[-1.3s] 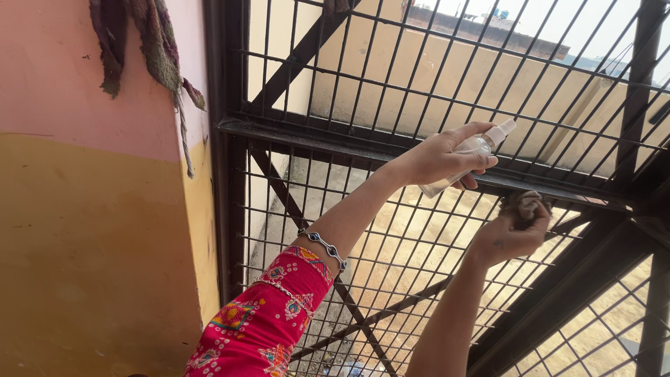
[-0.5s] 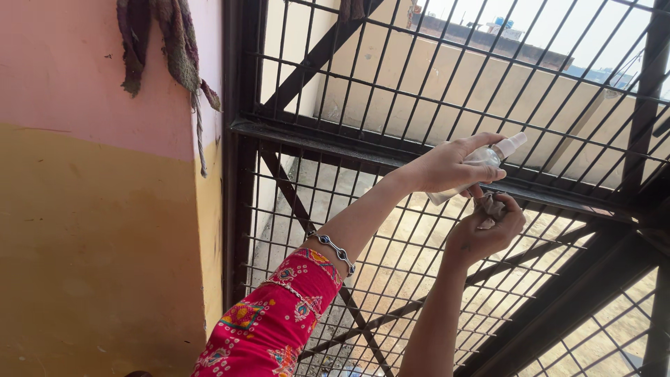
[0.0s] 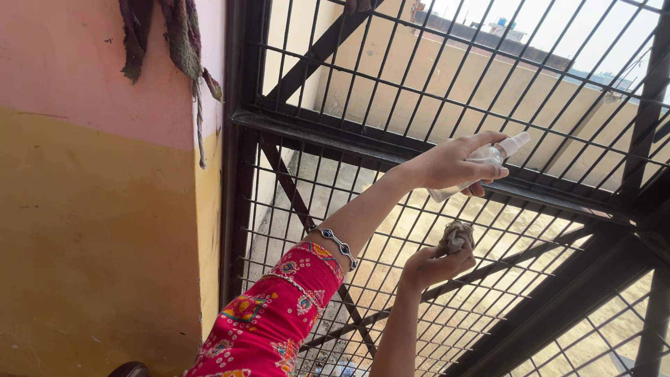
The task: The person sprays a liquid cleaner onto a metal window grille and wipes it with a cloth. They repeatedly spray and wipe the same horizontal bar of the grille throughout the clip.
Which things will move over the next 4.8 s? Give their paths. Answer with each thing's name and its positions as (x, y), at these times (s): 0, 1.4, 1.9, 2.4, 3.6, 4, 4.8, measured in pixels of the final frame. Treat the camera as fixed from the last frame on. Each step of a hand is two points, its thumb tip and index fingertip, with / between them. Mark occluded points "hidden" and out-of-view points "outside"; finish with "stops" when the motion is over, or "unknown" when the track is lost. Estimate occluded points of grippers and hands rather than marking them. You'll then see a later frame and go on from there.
clear plastic spray bottle: (479, 163) (473, 153) (481, 166) (521, 248) (578, 280) (567, 270) (524, 211)
grey-beige cleaning cloth: (456, 238) (504, 220) (476, 207) (475, 186) (511, 227) (508, 219) (536, 221)
left hand: (504, 174)/(505, 139) (493, 127)/(506, 131) (505, 144)/(528, 146) (566, 240)/(567, 233) (607, 261)/(630, 277) (597, 285)/(592, 264) (550, 218)/(541, 193)
right hand: (444, 249)/(462, 233) (499, 220)/(504, 213) (472, 205)/(472, 196) (552, 264)/(576, 224) (557, 241)/(535, 208) (582, 253)/(572, 236) (509, 199)/(527, 209)

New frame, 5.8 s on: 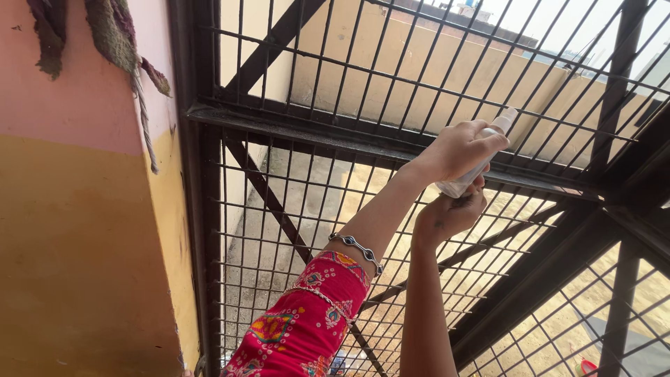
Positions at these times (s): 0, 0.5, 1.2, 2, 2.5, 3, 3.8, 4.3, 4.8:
clear plastic spray bottle: (476, 157) (478, 157) (472, 171) (467, 156) (434, 139) (433, 145) (418, 145) (413, 140) (420, 145)
grey-beige cleaning cloth: (462, 199) (529, 192) (480, 203) (445, 197) (457, 185) (536, 198) (504, 150) (462, 145) (540, 160)
left hand: (508, 141)/(496, 132) (508, 149)/(496, 137) (506, 155)/(497, 164) (500, 138)/(497, 132) (458, 138)/(481, 83) (452, 152)/(486, 100) (454, 130)/(467, 90) (448, 131)/(458, 84) (450, 139)/(464, 93)
right hand: (459, 184)/(466, 180) (539, 178)/(536, 179) (470, 186)/(479, 181) (439, 181)/(447, 179) (439, 181)/(447, 170) (543, 197)/(550, 187) (511, 155)/(527, 143) (466, 166)/(456, 148) (514, 168)/(516, 161)

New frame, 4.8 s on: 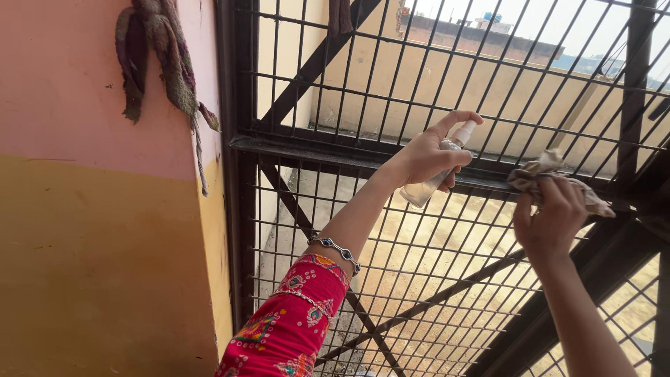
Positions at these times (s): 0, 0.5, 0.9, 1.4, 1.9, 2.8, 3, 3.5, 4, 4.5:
clear plastic spray bottle: (437, 168) (438, 167) (472, 171) (529, 159) (553, 187) (579, 185) (575, 185) (588, 190) (602, 189) (593, 206)
grey-beige cleaning cloth: (555, 180) (541, 174) (509, 158) (613, 201) (589, 181) outside (660, 167) outside (661, 188) outside
left hand: (464, 162)/(477, 119) (462, 165)/(474, 121) (491, 171)/(502, 126) (547, 163)/(552, 111) (570, 187)/(584, 143) (593, 186)/(610, 141) (589, 189)/(606, 145) (598, 191)/(615, 147) (609, 189)/(623, 144) (602, 207)/(613, 167)
right hand: (529, 188)/(532, 182) (528, 189)/(532, 182) (478, 181)/(483, 175) (596, 213)/(595, 196) (590, 199)/(591, 185) (645, 158)/(659, 144) (647, 176)/(656, 172) outside (619, 211)/(629, 201) outside

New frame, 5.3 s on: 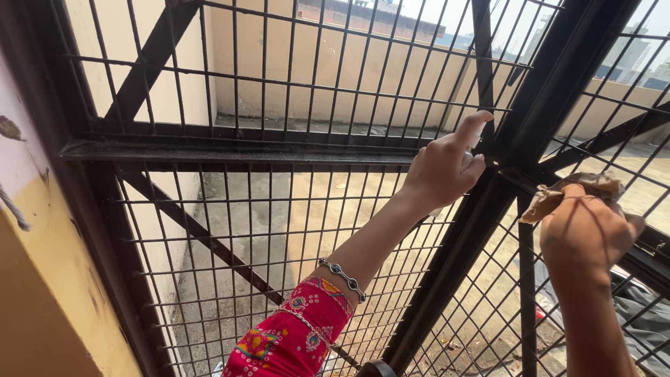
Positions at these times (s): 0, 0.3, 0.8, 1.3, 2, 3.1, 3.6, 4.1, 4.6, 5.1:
clear plastic spray bottle: (466, 159) (472, 160) (469, 153) (450, 148) (378, 137) (373, 138) (370, 137) (370, 138) (368, 135) (364, 139)
grey-beige cleaning cloth: (571, 194) (512, 157) (592, 76) (554, 133) (482, 98) (517, 84) (484, 148) (485, 66) (448, 132) (437, 66)
left hand: (479, 159)/(487, 112) (484, 161)/(490, 114) (475, 165)/(488, 119) (461, 150)/(476, 103) (392, 135)/(396, 87) (388, 132)/(392, 83) (385, 132)/(386, 85) (385, 132)/(383, 85) (384, 128)/(382, 80) (379, 129)/(378, 78)
right hand: (566, 195)/(567, 194) (501, 177)/(492, 163) (555, 100)/(557, 86) (521, 145)/(513, 148) (470, 109)/(461, 87) (493, 105)/(495, 73) (467, 165)/(461, 144) (446, 75)/(463, 43) (437, 142)/(436, 134) (404, 83)/(417, 52)

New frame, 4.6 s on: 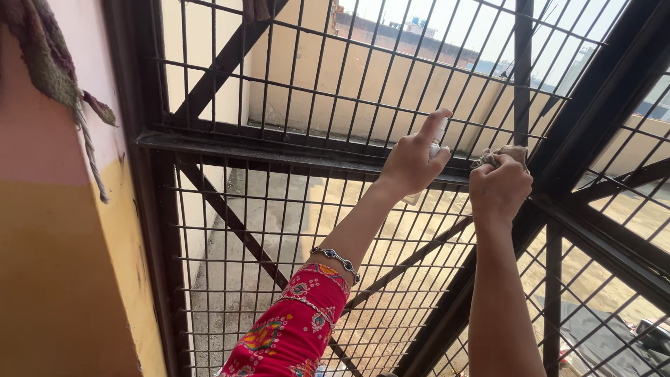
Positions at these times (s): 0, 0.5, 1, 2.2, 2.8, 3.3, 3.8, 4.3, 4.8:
clear plastic spray bottle: (430, 156) (427, 159) (426, 159) (395, 117) (395, 114) (410, 128) (395, 122) (447, 115) (505, 114)
grey-beige cleaning cloth: (502, 158) (501, 101) (460, 156) (427, 137) (429, 134) (445, 121) (417, 99) (424, 71) (463, 70)
left hand: (446, 150)/(448, 109) (441, 151)/(445, 108) (445, 153)/(451, 111) (412, 113)/(413, 64) (417, 93)/(400, 64) (436, 104)/(426, 100) (421, 100)/(417, 111) (441, 88)/(423, 81) (447, 116)/(457, 71)
right hand: (492, 166)/(490, 160) (469, 113)/(484, 88) (444, 174)/(448, 169) (419, 141)/(428, 153) (413, 146)/(412, 140) (470, 92)/(447, 92) (447, 103)/(458, 106) (457, 109)/(444, 102) (531, 106)/(510, 99)

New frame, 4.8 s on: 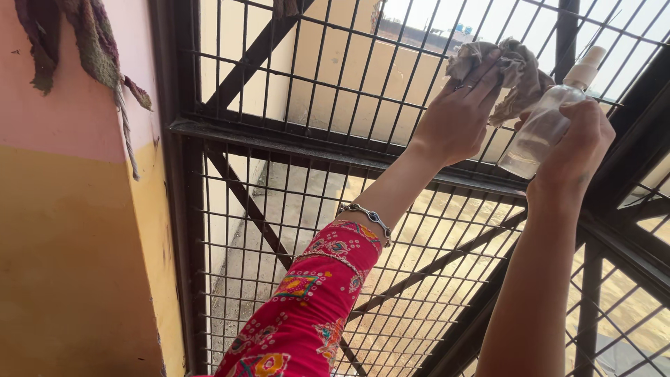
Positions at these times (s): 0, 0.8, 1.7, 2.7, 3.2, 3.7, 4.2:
clear plastic spray bottle: (546, 120) (546, 141) (485, 155) (463, 171) (443, 195) (463, 180) (463, 183)
grey-beige cleaning cloth: (502, 73) (526, 81) (453, 112) (437, 140) (486, 98) (469, 112) (456, 123)
left hand: (482, 120)/(496, 75) (499, 108)/(508, 80) (447, 126)/(435, 121) (427, 150)/(438, 142) (453, 119)/(476, 108) (521, 68)/(546, 11) (415, 164)/(425, 133)
right hand: (576, 113)/(552, 105) (576, 126)/(552, 130) (465, 128)/(497, 106) (446, 141)/(476, 114) (453, 147)/(449, 143) (461, 142)/(478, 114) (463, 145)/(481, 120)

